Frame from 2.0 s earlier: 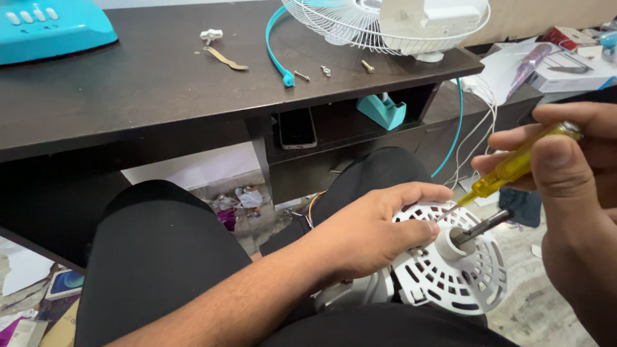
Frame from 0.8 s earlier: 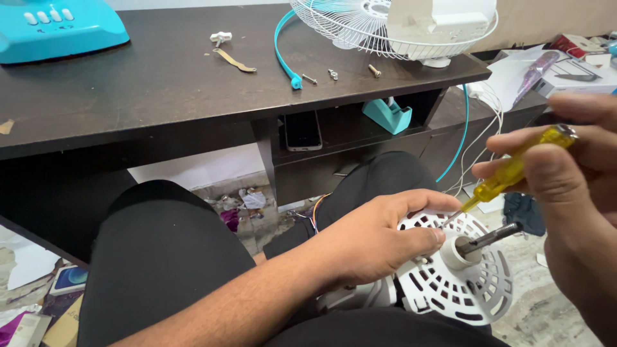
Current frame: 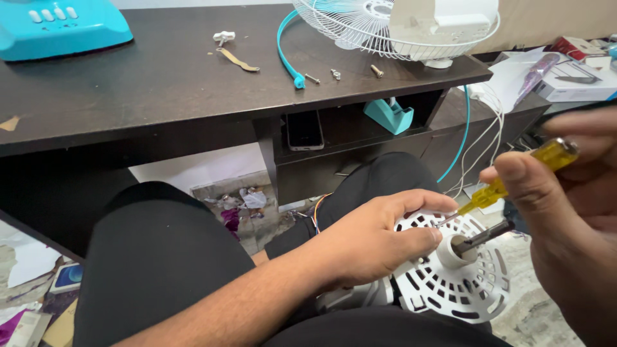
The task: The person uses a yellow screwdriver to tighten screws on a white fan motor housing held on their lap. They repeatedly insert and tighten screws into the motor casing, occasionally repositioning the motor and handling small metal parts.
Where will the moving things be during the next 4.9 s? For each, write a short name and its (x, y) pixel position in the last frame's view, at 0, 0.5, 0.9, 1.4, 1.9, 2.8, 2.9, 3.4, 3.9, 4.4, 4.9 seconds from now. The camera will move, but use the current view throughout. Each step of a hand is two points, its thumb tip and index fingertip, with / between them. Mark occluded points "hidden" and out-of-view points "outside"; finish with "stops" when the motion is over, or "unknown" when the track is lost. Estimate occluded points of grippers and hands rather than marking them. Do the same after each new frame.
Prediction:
yellow screwdriver: (501, 187) (492, 189) (493, 185) (499, 176) (496, 178) (486, 185) (493, 178) (488, 192) (496, 190) (511, 194) (496, 188)
left hand: (435, 240)/(452, 215) (437, 242)/(451, 218) (436, 239)/(452, 217) (436, 242)/(450, 216) (432, 241)/(447, 217) (433, 241)/(448, 217) (434, 241)/(448, 216) (447, 245)/(461, 216) (439, 210)/(462, 155) (424, 141)/(452, 159) (590, 145)/(562, 141)
right hand: (514, 162)/(539, 127) (508, 165)/(530, 134) (529, 172)/(541, 132) (560, 161)/(536, 121) (545, 164)/(521, 130) (510, 157)/(522, 133) (534, 150)/(520, 123) (504, 164)/(530, 134) (528, 153)/(532, 136) (542, 169)/(512, 154) (523, 162)/(485, 153)

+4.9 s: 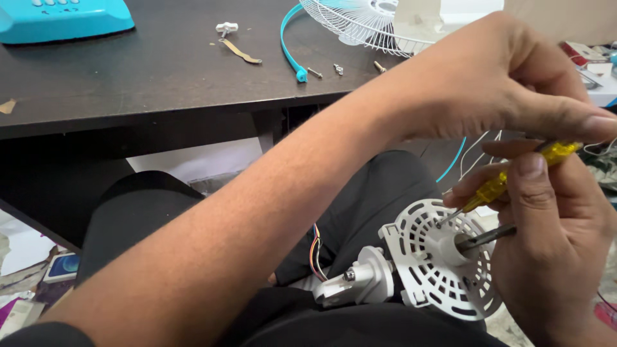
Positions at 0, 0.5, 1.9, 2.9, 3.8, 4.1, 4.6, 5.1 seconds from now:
yellow screwdriver: (500, 183) (482, 169) (481, 164) (471, 164) (469, 166) stops
left hand: (601, 139)/(570, 136) (542, 120)/(543, 111) (513, 125)/(547, 116) (499, 127)/(532, 122) (515, 135)/(518, 126) (512, 132)/(527, 127) (522, 132)/(523, 117) (506, 139)/(518, 134)
right hand: (530, 156)/(490, 147) (525, 180)/(467, 154) (497, 173)/(451, 168) (491, 170)/(448, 164) (482, 179)/(449, 170) (479, 181)/(452, 167) (475, 182)/(454, 174) (463, 184)/(450, 169)

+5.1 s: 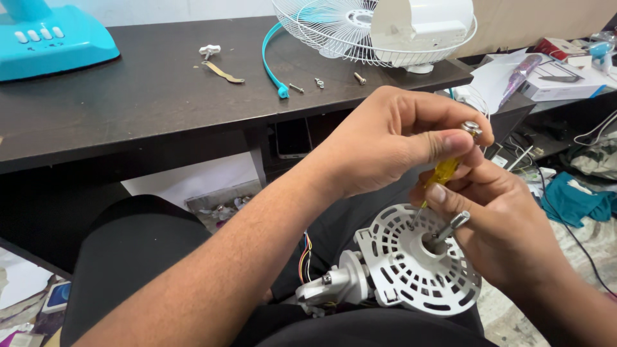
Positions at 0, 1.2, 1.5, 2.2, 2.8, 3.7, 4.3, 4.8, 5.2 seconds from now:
yellow screwdriver: (443, 172) (426, 169) (425, 172) (418, 164) (311, 68) (218, 72) (175, 74) (160, 88) (160, 88)
white fan motor assembly: (419, 261) (407, 251) (403, 264) (403, 257) (416, 255) (415, 255) (419, 254) (418, 255) (413, 260)
small silver screw: (411, 225) (399, 218) (394, 229) (397, 222) hidden hidden hidden hidden hidden
left hand: (469, 142)/(482, 137) (452, 138)/(461, 135) (448, 139)/(462, 136) (429, 135)/(448, 137) (279, 22)/(295, 25) (163, 88)/(174, 78) (173, 100)/(183, 94) (359, 187)/(335, 210) (375, 226)/(364, 248)
right hand: (440, 186)/(428, 172) (429, 178)/(412, 169) (423, 186)/(407, 161) (409, 190)/(404, 183) (435, 172)/(401, 186) (440, 169)/(407, 188) (441, 167)/(412, 184) (441, 171)/(410, 189) (435, 178)/(407, 196)

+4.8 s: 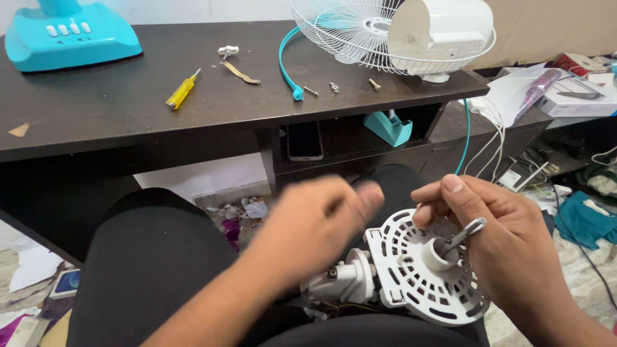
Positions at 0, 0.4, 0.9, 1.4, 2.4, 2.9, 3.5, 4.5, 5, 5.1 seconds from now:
white fan motor assembly: (427, 269) (423, 273) (422, 275) (423, 269) (411, 265) (416, 266) (415, 276) (426, 282) stops
small silver screw: (335, 87) (335, 87) (335, 87) (335, 87) (326, 94) (349, 139) (409, 258) (413, 268) stops
left hand: (371, 197)/(346, 219) (385, 237)/(373, 258) (384, 235)/(366, 262) (384, 231)/(385, 255) (380, 238)/(374, 259) (375, 247)/(382, 251) (361, 259)/(391, 241) (379, 265)/(407, 239) (383, 265)/(409, 238) (385, 264)/(410, 239)
right hand: (453, 185)/(421, 202) (447, 191)/(418, 208) (442, 190)/(416, 207) (394, 101)/(394, 101) (332, 86)/(340, 81) (373, 59)/(374, 66) (429, 268)/(429, 236) (432, 283)/(428, 267) stops

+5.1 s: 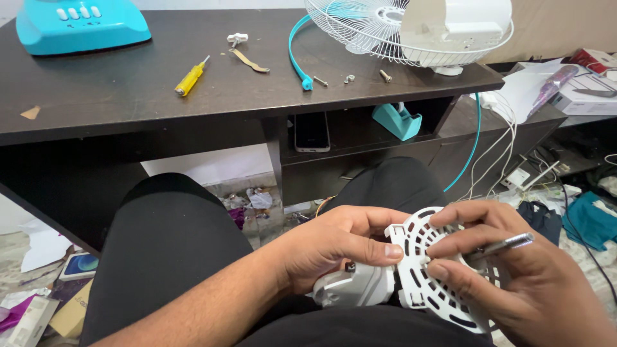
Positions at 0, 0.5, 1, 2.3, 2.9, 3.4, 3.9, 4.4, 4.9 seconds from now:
yellow screwdriver: (192, 77) (192, 77) (192, 77) (187, 74) (190, 67) (274, 82) (429, 66) (432, 87) (422, 79)
white fan motor assembly: (442, 273) (441, 265) (436, 263) (424, 249) (428, 247) (424, 261) (430, 204) (429, 189) (431, 190)
small silver screw: (427, 261) (430, 253) (428, 249) hidden hidden (412, 250) (418, 185) (423, 166) (423, 169)
left hand: (399, 254)/(424, 231) (395, 246)/(423, 225) (394, 241)/(420, 224) (200, 93)/(196, 74) (173, 68)/(176, 64) (230, 35)/(240, 42) outside/(432, 21) (453, 32)/(450, 43) (435, 25)/(434, 35)
right hand: (440, 275)/(441, 258) (445, 264)/(446, 250) (444, 259)/(442, 248) (428, 231)/(432, 224) (438, 231)/(440, 222) (461, 233)/(435, 229) (455, 162)/(437, 181) (463, 145)/(435, 163) (460, 148)/(434, 168)

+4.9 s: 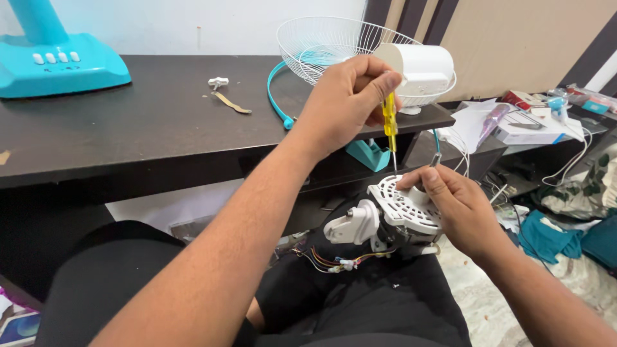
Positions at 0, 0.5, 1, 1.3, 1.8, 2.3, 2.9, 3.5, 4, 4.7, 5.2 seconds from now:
yellow screwdriver: (389, 118) (400, 124) (397, 126) (397, 135) (398, 144) (399, 147) (401, 151) (401, 147) (415, 152) (401, 147) (396, 146)
left hand: (396, 77)/(396, 83) (413, 85)/(401, 91) (408, 87)/(397, 91) (412, 99)/(401, 102) (417, 113)/(402, 116) (421, 115)/(402, 118) (420, 121)/(413, 119) (409, 120)/(417, 111) (421, 142)/(426, 119) (422, 127)/(418, 107) (399, 123)/(415, 107)
right hand: (426, 173)/(406, 192) (434, 162)/(403, 188) (429, 161)/(401, 188) (428, 161)/(400, 188) (425, 163)/(400, 191) (425, 163)/(399, 190) (423, 162)/(396, 187) (428, 160)/(400, 188) (428, 163)/(401, 186) stops

